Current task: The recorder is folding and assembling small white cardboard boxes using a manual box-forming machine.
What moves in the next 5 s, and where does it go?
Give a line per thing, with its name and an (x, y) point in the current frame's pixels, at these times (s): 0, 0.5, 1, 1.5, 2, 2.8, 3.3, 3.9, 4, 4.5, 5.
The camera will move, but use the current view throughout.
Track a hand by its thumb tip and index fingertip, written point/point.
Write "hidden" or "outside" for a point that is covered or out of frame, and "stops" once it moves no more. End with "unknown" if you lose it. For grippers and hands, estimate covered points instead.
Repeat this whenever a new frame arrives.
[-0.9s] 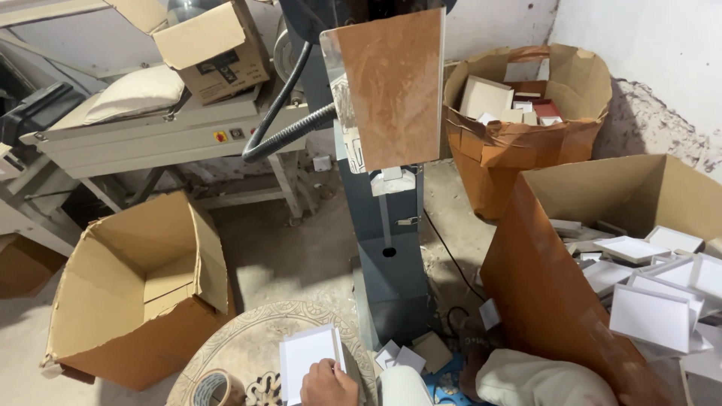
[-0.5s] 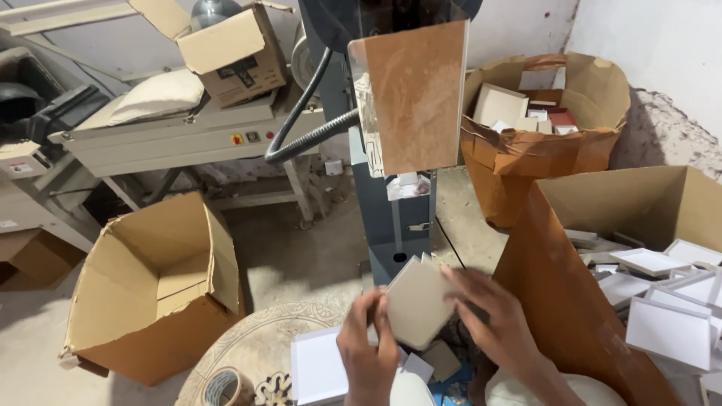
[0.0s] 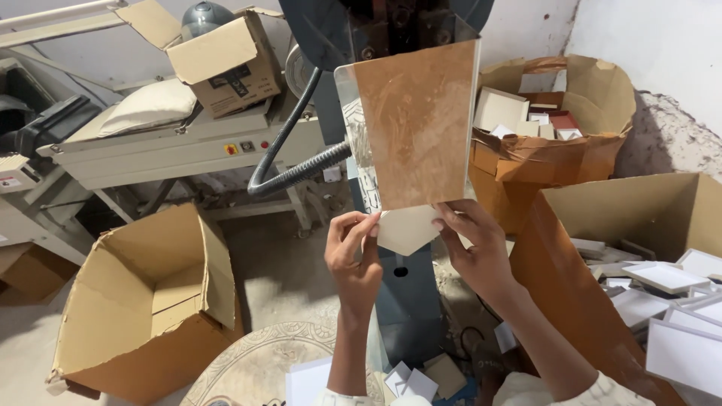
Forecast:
small white cardboard box: (406, 224) (410, 219) (407, 224) (408, 227) (411, 225) (425, 222) (417, 228) (436, 290) (437, 308) (599, 313) outside
left hand: (372, 229)/(375, 211) (396, 229)/(407, 214) (364, 237)/(372, 210) (364, 243)/(375, 212) (373, 233)/(382, 210) (399, 240)/(416, 220) (383, 232)/(386, 212) (423, 350)/(373, 245) (424, 374)/(366, 262) (390, 381)/(357, 343) outside/(353, 404)
right hand: (438, 225)/(435, 205) (440, 227)/(431, 203) (439, 213)/(443, 199) (441, 217)/(443, 202) (453, 217)/(458, 196) (443, 232)/(457, 190) (455, 222)/(474, 178) (460, 344)/(470, 309) (465, 372)/(490, 289) outside/(602, 304) outside

